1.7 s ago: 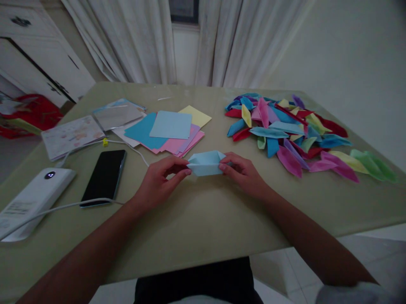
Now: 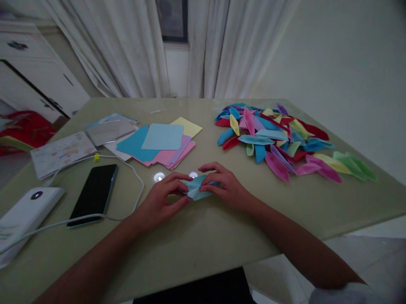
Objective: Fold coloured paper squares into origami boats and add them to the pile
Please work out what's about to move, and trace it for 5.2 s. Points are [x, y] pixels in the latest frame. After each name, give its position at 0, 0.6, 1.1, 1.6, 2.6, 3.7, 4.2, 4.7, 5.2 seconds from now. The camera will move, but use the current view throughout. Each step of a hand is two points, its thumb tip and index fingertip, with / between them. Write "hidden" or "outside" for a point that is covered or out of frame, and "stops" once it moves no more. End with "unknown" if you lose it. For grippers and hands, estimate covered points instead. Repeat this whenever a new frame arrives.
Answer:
light blue origami boat: [199, 187] [199, 186] [196, 188] [198, 187] [200, 182] [194, 174] stops
left hand: [189, 197]/[189, 197] [188, 190]/[189, 191] [191, 194]/[196, 183] [193, 193]/[194, 184] [193, 191]/[196, 179] [182, 185]/[187, 183] [180, 183]/[183, 183] [179, 178]/[181, 180] [178, 178]/[174, 172]
right hand: [201, 189]/[201, 189] [202, 185]/[202, 188] [198, 195]/[196, 193] [199, 192]/[195, 192] [200, 188]/[202, 187] [207, 179]/[205, 181] [207, 178]/[207, 182] [210, 173]/[209, 179] [209, 175]/[212, 172]

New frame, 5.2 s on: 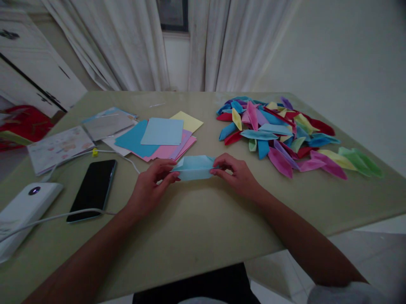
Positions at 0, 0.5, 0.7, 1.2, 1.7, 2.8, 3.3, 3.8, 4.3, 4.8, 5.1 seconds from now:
left hand: [178, 174]/[174, 168] [180, 175]/[178, 174] [180, 174]/[177, 172] [177, 171]/[174, 162] [180, 177]/[174, 162] [183, 179]/[184, 169] [182, 181]/[183, 170] [183, 180]/[185, 172] [185, 182]/[185, 177] [185, 183]/[186, 177] [179, 175]/[173, 167]
right hand: [210, 171]/[213, 168] [212, 169]/[211, 170] [213, 168]/[211, 170] [214, 166]/[219, 158] [211, 170]/[213, 162] [182, 180]/[183, 173] [183, 184]/[181, 177] [186, 180]/[186, 176] [185, 180]/[186, 178] [186, 178]/[186, 179] [196, 169]/[194, 167]

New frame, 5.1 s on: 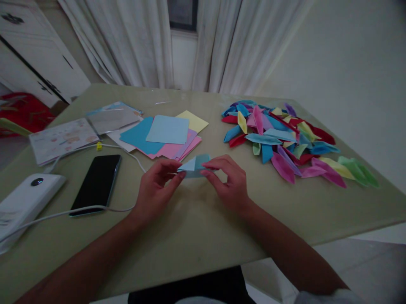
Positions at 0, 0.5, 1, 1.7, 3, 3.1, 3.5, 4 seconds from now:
light blue origami boat: [195, 166] [189, 160] [190, 162] [194, 166] [198, 171] [198, 171] [198, 172] [198, 177]
left hand: [186, 174]/[180, 166] [180, 167]/[175, 160] [181, 166]/[173, 160] [183, 167]/[182, 164] [187, 167]/[184, 168] [187, 168]/[183, 168] [186, 173]/[178, 172] [182, 178]/[185, 181]
right hand: [204, 169]/[202, 167] [210, 162]/[212, 161] [210, 162]/[213, 162] [211, 164]/[210, 160] [211, 162]/[208, 161] [211, 162]/[208, 162] [210, 166]/[210, 164] [205, 176]/[204, 174]

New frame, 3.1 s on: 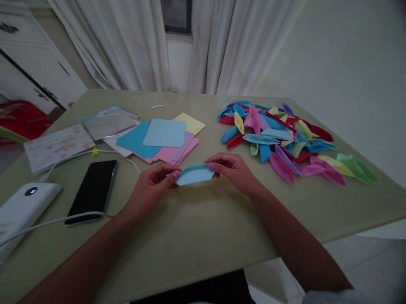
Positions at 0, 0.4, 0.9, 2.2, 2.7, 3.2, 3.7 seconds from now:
light blue origami boat: [195, 174] [195, 175] [196, 180] stops
left hand: [183, 172]/[180, 172] [183, 176]/[175, 176] [179, 181]/[182, 184] [180, 181]/[183, 184] [181, 184]/[188, 184] [182, 185]/[190, 186] [183, 185]/[187, 183]
right hand: [207, 165]/[205, 165] [207, 168]/[207, 166] [202, 179]/[201, 177] [199, 183]/[198, 176] [199, 180]/[199, 177] [205, 179]/[203, 178] [203, 178]/[203, 175]

